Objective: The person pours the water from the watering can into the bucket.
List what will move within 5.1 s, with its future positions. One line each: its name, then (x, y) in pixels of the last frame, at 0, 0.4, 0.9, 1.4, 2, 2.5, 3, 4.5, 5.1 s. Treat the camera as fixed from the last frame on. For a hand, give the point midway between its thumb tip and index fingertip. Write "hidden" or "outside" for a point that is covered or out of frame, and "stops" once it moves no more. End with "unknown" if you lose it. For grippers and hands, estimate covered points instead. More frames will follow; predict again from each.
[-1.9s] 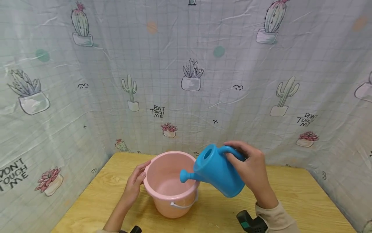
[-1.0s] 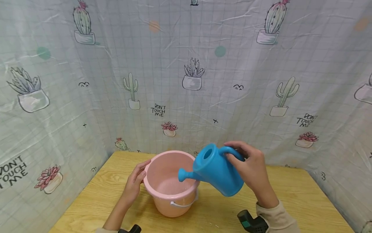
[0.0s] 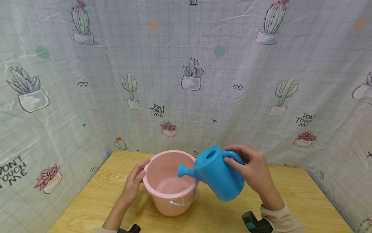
blue watering can: (219, 173) (219, 175) (219, 176) (220, 178) (219, 180) (218, 183) (219, 181) (236, 172) (239, 168)
right hand: (224, 154) (224, 156) (226, 160) (228, 163) (230, 168) (231, 169) (235, 169) (256, 165) (259, 163)

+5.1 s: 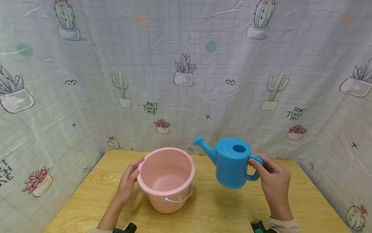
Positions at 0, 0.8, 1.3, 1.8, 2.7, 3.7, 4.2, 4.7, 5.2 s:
blue watering can: (232, 162) (233, 163) (233, 163) (232, 165) (232, 167) (232, 173) (232, 176) (229, 179) (226, 181)
right hand: (251, 157) (252, 157) (251, 158) (249, 159) (248, 159) (248, 164) (246, 167) (242, 169) (238, 171)

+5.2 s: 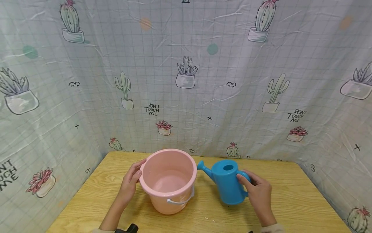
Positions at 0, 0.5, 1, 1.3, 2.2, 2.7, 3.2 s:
blue watering can: (228, 182) (226, 183) (223, 184) (223, 184) (222, 185) (219, 186) hidden
right hand: (239, 172) (236, 174) (233, 175) (234, 176) (233, 183) (230, 189) unknown

